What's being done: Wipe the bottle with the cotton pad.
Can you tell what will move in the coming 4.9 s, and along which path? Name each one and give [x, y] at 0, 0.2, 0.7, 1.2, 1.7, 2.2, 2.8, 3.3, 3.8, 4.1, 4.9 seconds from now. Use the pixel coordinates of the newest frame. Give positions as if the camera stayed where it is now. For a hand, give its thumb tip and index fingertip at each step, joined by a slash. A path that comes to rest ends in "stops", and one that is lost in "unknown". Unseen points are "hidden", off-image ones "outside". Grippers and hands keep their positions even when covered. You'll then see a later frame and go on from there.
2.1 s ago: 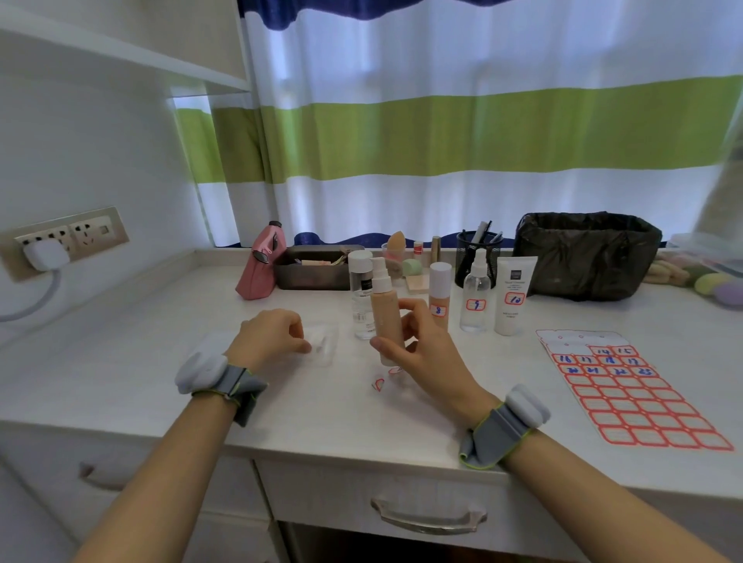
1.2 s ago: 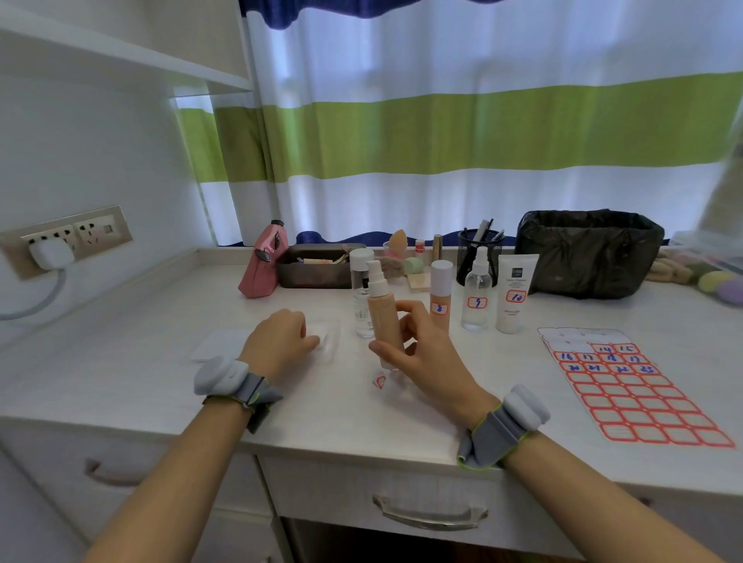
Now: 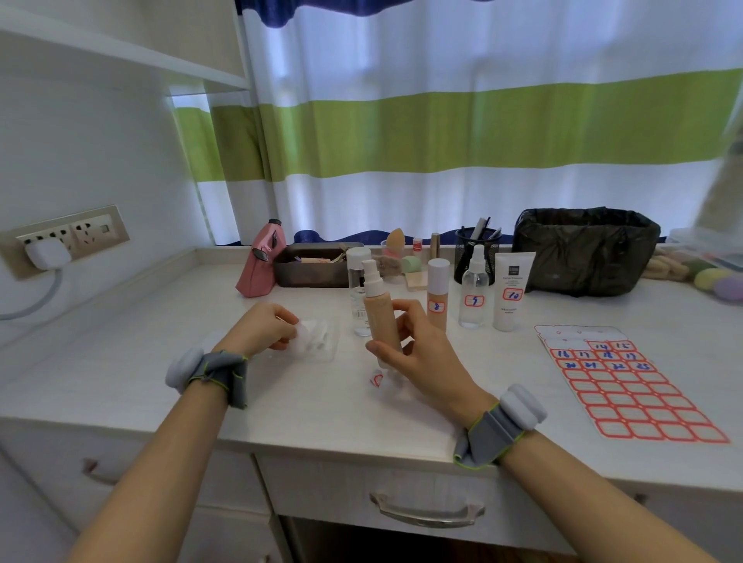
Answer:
beige foundation bottle with pump top: [381, 317] [380, 317] [380, 318] [382, 315] [412, 321] [419, 299] [422, 294] [420, 294] [417, 301] [407, 306] [406, 310]
white cotton pad: [302, 333] [298, 328] [287, 315] [276, 301] [412, 311] [408, 299] [418, 296] [421, 304] [420, 302] [414, 302] [404, 310]
left hand: [296, 332]/[298, 326] [297, 323]/[296, 325] [291, 323]/[301, 330] [278, 303]/[279, 286] [413, 313]/[410, 303] [407, 303]/[404, 279] [413, 322]/[425, 289] [428, 315]/[418, 292] [431, 305]/[420, 284] [419, 300]/[424, 293] [401, 309]/[430, 298]
right hand: [368, 339]/[383, 303] [368, 339]/[383, 303] [367, 340]/[382, 304] [371, 336]/[385, 301] [403, 328]/[409, 295] [415, 322]/[420, 281] [418, 314]/[429, 273] [424, 302]/[422, 285] [433, 302]/[420, 294] [427, 303]/[427, 286] [413, 316]/[408, 300]

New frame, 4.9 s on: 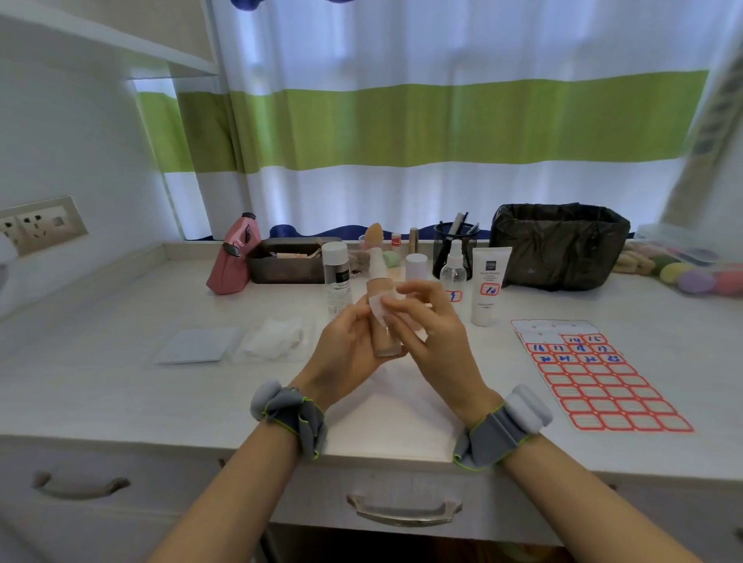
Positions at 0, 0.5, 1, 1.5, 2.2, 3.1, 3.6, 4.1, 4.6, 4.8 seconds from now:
beige foundation bottle with pump top: [383, 306] [394, 311] [400, 317] [389, 300] [387, 301] [387, 304] [385, 304] [389, 305] [381, 297] [383, 299]
white cotton pad: [381, 306] [396, 303] [399, 301] [382, 299] [387, 316] [392, 296] [390, 293] [388, 307] stops
left hand: [378, 306]/[408, 294] [386, 305]/[402, 295] [397, 310]/[407, 294] [381, 297]/[391, 287] [382, 295]/[389, 282] [383, 294]/[389, 284] [383, 291]/[388, 286] [387, 298]/[395, 287] [380, 296]/[381, 277] [381, 294]/[376, 274]
right hand: [390, 313]/[385, 297] [405, 306]/[401, 293] [407, 304]/[406, 295] [397, 313]/[389, 298] [394, 315]/[389, 308] [402, 310]/[393, 295] [400, 310]/[393, 287] [398, 314]/[392, 303] [380, 325]/[382, 287] [378, 330]/[381, 289]

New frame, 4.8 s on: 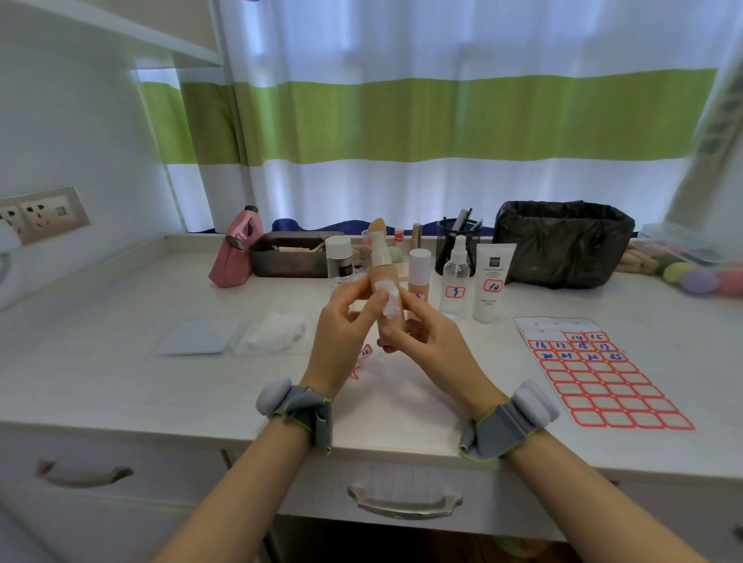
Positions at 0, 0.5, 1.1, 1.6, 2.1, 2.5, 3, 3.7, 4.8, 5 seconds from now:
beige foundation bottle with pump top: [387, 293] [402, 288] [401, 287] [400, 290] [397, 292] [402, 288] stops
white cotton pad: [388, 297] [396, 296] [394, 303] [393, 294] [393, 280] [401, 299] [394, 280] [398, 271] [403, 307] [405, 302]
left hand: [385, 288]/[380, 268] [402, 305]/[399, 290] [390, 307]/[397, 298] [387, 289]/[398, 280] [388, 277]/[396, 266] [392, 303]/[404, 295] [385, 278]/[395, 268] [391, 274]/[393, 264] [395, 305]/[404, 295] [402, 299]/[409, 289]
right hand: [381, 324]/[385, 283] [391, 311]/[396, 278] [393, 316]/[397, 278] [390, 320]/[393, 282] [390, 321]/[395, 282] [392, 314]/[396, 281] [397, 315]/[398, 280] [399, 316]/[398, 282] [400, 312]/[398, 285] [402, 309]/[397, 284]

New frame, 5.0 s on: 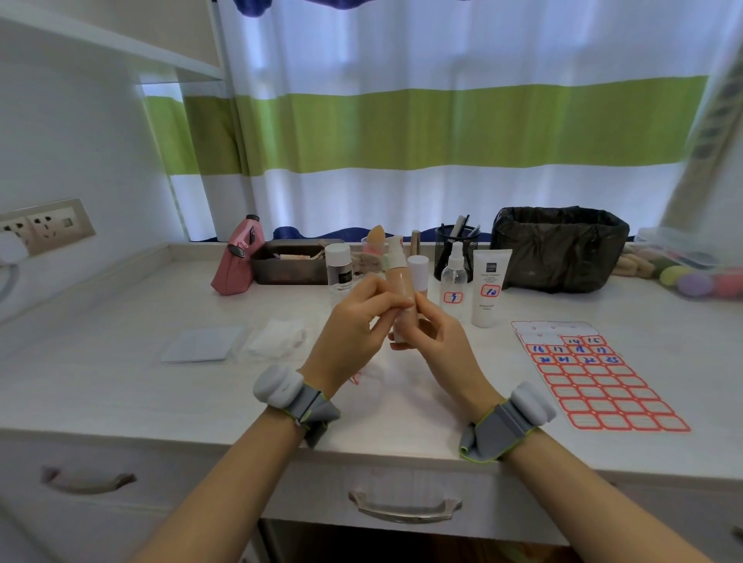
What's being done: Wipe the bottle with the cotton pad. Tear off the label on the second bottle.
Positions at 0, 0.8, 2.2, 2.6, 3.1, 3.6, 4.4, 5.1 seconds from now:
white cotton pad: [403, 308] [407, 301] [405, 301] [401, 309] [372, 366] [370, 381] stops
left hand: [400, 306]/[407, 295] [404, 296]/[411, 287] [395, 299]/[411, 286] [392, 306]/[407, 299] [372, 345]/[378, 351] [411, 280]/[398, 263] [401, 279]/[384, 256] [428, 267]/[422, 228]
right hand: [400, 315]/[395, 290] [399, 313]/[395, 289] [394, 315]/[397, 290] [396, 318]/[398, 292] [394, 325]/[403, 288] [391, 329]/[399, 293] [411, 324]/[406, 314] [420, 332]/[410, 327]

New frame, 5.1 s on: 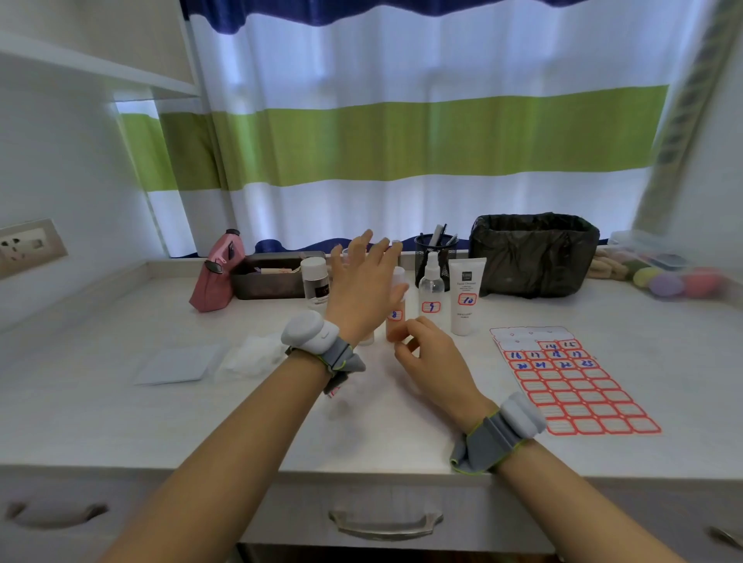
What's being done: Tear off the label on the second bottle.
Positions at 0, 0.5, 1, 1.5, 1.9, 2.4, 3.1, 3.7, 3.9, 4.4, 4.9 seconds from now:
foundation bottle with white cap: [397, 304] [397, 306] [390, 309] [400, 306] [389, 312] [381, 317] [370, 324] [349, 319] stops
red-bordered number 8 label: [395, 315] [394, 317] [394, 319] [400, 316] [390, 323] [382, 328] [340, 374] [342, 383] stops
left hand: [403, 278]/[397, 239] [407, 289]/[402, 265] [397, 272]/[382, 250] [406, 318]/[388, 302] [387, 314]/[384, 314] [378, 319]/[373, 326] [343, 368]/[341, 367] [308, 340]/[305, 341] [263, 338]/[263, 335] [258, 339]/[254, 347] [260, 342]/[259, 347]
right hand: [398, 343]/[388, 339] [399, 334]/[397, 326] [389, 339]/[389, 303] [387, 330]/[400, 308] [378, 340]/[386, 311] [374, 342]/[385, 309] [371, 348]/[381, 309] [354, 344]/[366, 305] stops

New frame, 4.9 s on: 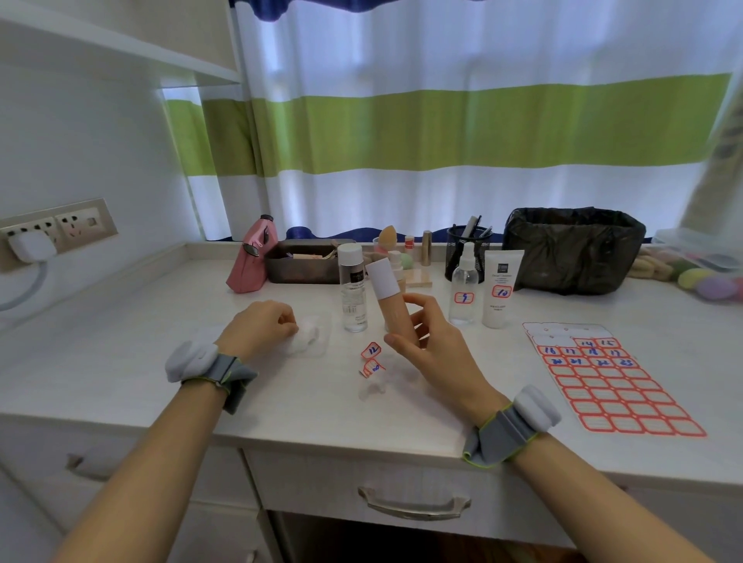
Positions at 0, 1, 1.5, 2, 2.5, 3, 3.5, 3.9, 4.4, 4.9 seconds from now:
foundation bottle with white cap: [391, 302] [391, 302] [396, 298] [421, 294] stops
white cotton pad: hidden [302, 330] [313, 294] [419, 311] [421, 305] [422, 304] [425, 297] [425, 301] [414, 310] [421, 307]
left hand: [294, 323]/[293, 328] [293, 324]/[287, 325] [312, 291]/[314, 284] [415, 304]/[419, 296] [422, 313]/[420, 302] [420, 308]/[420, 300] [417, 298]/[422, 287] [416, 299]/[427, 289] [419, 313]/[421, 306] [418, 305]/[423, 298]
right hand: [386, 332]/[399, 294] [385, 332]/[399, 293] [390, 328]/[403, 288] [412, 322]/[420, 290] [417, 316]/[426, 282] stops

